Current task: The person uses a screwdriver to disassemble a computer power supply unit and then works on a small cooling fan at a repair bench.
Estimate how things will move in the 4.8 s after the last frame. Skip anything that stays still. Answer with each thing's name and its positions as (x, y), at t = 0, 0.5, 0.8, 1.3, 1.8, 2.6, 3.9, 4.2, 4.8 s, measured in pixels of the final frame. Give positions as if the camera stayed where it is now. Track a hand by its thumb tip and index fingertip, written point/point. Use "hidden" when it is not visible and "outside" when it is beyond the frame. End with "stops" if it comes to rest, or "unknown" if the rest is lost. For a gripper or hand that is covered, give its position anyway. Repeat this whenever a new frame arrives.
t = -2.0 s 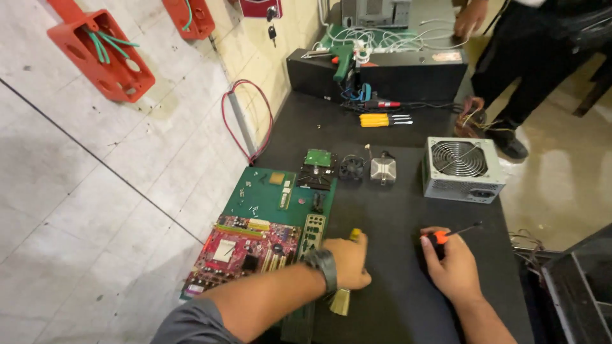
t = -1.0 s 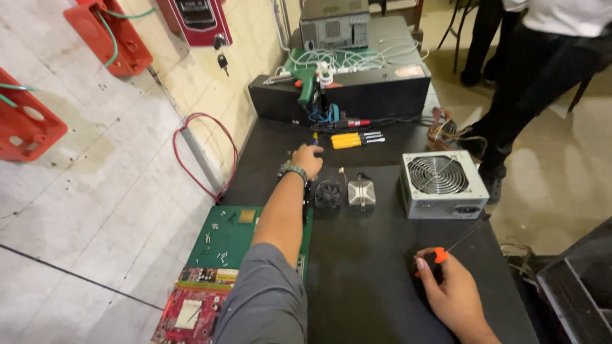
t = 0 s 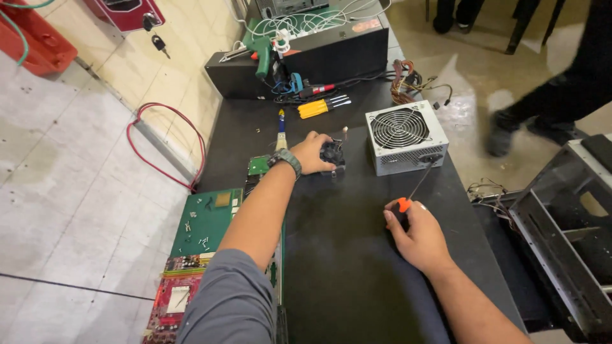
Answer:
orange and black screwdriver: (405, 203) (409, 199) (441, 190) (454, 192) (444, 190) stops
small black cooling fan: (331, 153) (337, 157) (350, 196) (384, 294) stops
left hand: (335, 167)/(330, 141) (349, 166)/(334, 145) (409, 280)/(383, 235) (320, 253)/(322, 255) (200, 207)/(201, 208) (200, 218)/(205, 219) (343, 247)/(340, 213) (202, 197)/(202, 196) (268, 209)/(273, 204)
right hand: (387, 215)/(388, 210) (391, 209)/(393, 206) (419, 194)/(420, 197) (435, 193)/(428, 199) (424, 196)/(426, 197) (423, 197)/(420, 200) stops

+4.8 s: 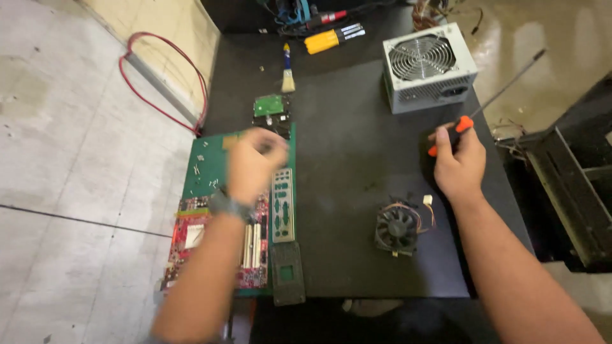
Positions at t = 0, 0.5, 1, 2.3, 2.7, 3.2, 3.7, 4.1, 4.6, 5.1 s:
orange and black screwdriver: (465, 123) (473, 135) (471, 136) (460, 199) (442, 174) (445, 180) (426, 196) (354, 234) stops
small black cooling fan: (397, 228) (397, 228) (397, 228) (399, 227) (399, 226) (399, 226) (399, 226) (388, 245) (387, 231) (391, 232)
left hand: (281, 146)/(285, 141) (378, 245)/(379, 242) (376, 240)/(379, 241) (400, 256)/(372, 203) (362, 191)/(356, 178) (367, 191)/(363, 191) (367, 206)/(364, 203) (371, 243)/(373, 243) (387, 253)/(369, 217) (385, 242)/(370, 215)
right hand: (446, 128)/(442, 134) (454, 135)/(450, 136) (454, 135)/(451, 136) (462, 191)/(455, 192) (453, 178)/(456, 170) (455, 181)/(467, 172) (459, 186)/(458, 175) (385, 243)/(384, 237) (389, 210)/(391, 209) (392, 189)/(393, 186)

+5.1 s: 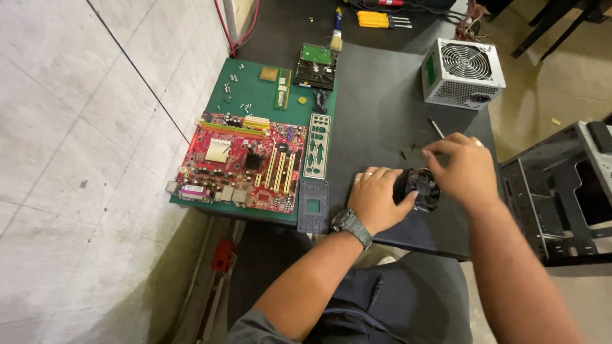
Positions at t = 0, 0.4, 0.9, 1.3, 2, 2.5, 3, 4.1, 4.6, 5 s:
small black cooling fan: (419, 188) (423, 188) (423, 188) (423, 188) (423, 188) (423, 188) (423, 188) (423, 188) (436, 188) (432, 194)
left hand: (416, 194)/(401, 172) (395, 166)/(400, 160) (402, 156)/(397, 158) (404, 151)/(403, 151) (411, 166)/(410, 166) (406, 178)/(411, 166) (388, 175)/(395, 162) (438, 221)/(433, 225) (453, 200)/(449, 193) (435, 189)/(427, 189)
right hand: (426, 155)/(427, 153) (420, 147)/(419, 144) (503, 172)/(499, 168) (448, 202)/(450, 197) (433, 206)/(438, 212) (433, 207)/(438, 212) (452, 214)/(456, 203) (439, 231)/(441, 219) (477, 215)/(477, 207) (458, 194)/(462, 188)

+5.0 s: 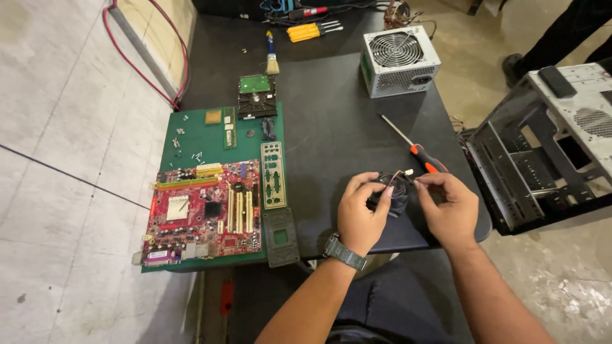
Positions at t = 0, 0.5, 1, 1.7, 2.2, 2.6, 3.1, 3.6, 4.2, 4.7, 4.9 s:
orange and black screwdriver: (416, 150) (416, 150) (416, 150) (506, 199) (486, 218) (480, 212) (431, 274) (436, 268) (454, 269) (426, 255) (422, 259)
small black cooling fan: (391, 193) (395, 193) (393, 189) (388, 193) (383, 192) (384, 188) stops
square aluminium heatsink: hidden hidden hidden (389, 204) (386, 204) (387, 202) (387, 195) stops
left hand: (389, 188)/(384, 189) (390, 192)/(385, 192) (396, 213)/(386, 182) (381, 213)/(383, 182) (378, 210)/(382, 181) (377, 205)/(378, 178) (378, 195)/(377, 174) stops
right hand: (419, 184)/(420, 178) (411, 189)/(413, 188) (426, 178)/(440, 149) (574, 199)/(564, 191) (526, 214)/(531, 200) (518, 204)/(521, 191) (421, 228)/(415, 213) (438, 215)/(431, 224) (437, 221)/(432, 214) (407, 221)/(408, 203) (406, 220)/(407, 200)

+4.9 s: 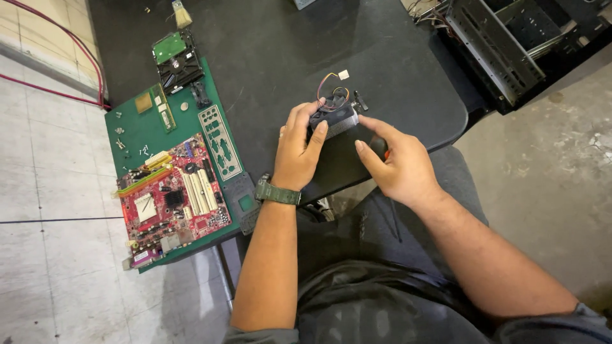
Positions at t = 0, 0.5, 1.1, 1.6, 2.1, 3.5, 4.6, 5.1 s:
orange and black screwdriver: (391, 182) (410, 161) (391, 114) (358, 111) (327, 116) (357, 112) (347, 132) (368, 82)
small black cooling fan: (332, 113) (336, 125) (333, 126) (336, 126) (332, 133) (338, 131) (338, 130) (331, 128)
square aluminium heatsink: (339, 124) (340, 138) (338, 137) (341, 138) (336, 143) (342, 140) (341, 142) (337, 141)
left hand: (324, 124)/(323, 104) (340, 151)/(331, 113) (324, 127)/(331, 118) (322, 125)/(328, 117) (336, 150)/(328, 120) (333, 150)/(332, 120) (329, 147)/(332, 119) (306, 144)/(323, 116)
right hand: (362, 147)/(361, 123) (413, 109)/(413, 112) (439, 46)/(453, 56) (377, 42)/(389, 53) (316, 102)/(318, 80) (344, 92)/(354, 71) (320, 122)/(345, 75) (346, 38)/(391, 5)

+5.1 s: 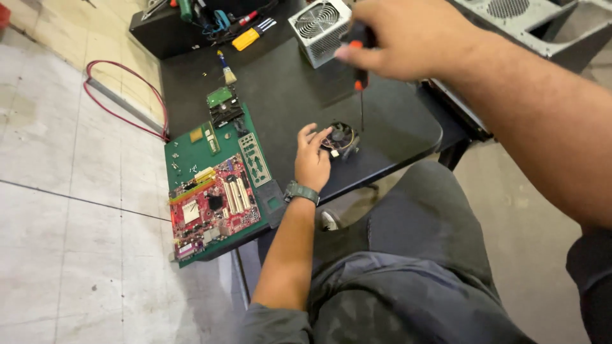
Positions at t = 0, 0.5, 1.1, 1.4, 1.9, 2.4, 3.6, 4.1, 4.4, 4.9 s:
orange and black screwdriver: (360, 83) (358, 93) (352, 100) (355, 103) (351, 98) (335, 116) (335, 119) (348, 87) (350, 97) (341, 107)
left hand: (321, 152)/(333, 130) (344, 149)/(343, 128) (344, 150)/(341, 127) (344, 150)/(341, 127) (351, 151)/(340, 129) (328, 152)/(346, 133) (328, 152)/(345, 133) (338, 151)/(341, 140) (331, 152)/(339, 142) (328, 152)/(336, 142)
right hand: (345, 57)/(369, 40) (350, 70)/(366, 57) (340, 84)/(352, 64) (346, 90)/(357, 70) (332, 80)/(360, 61) (324, 105)/(331, 85) (325, 111)/(332, 86) (343, 66)/(369, 54) (348, 77)/(360, 63) (347, 94)/(334, 86)

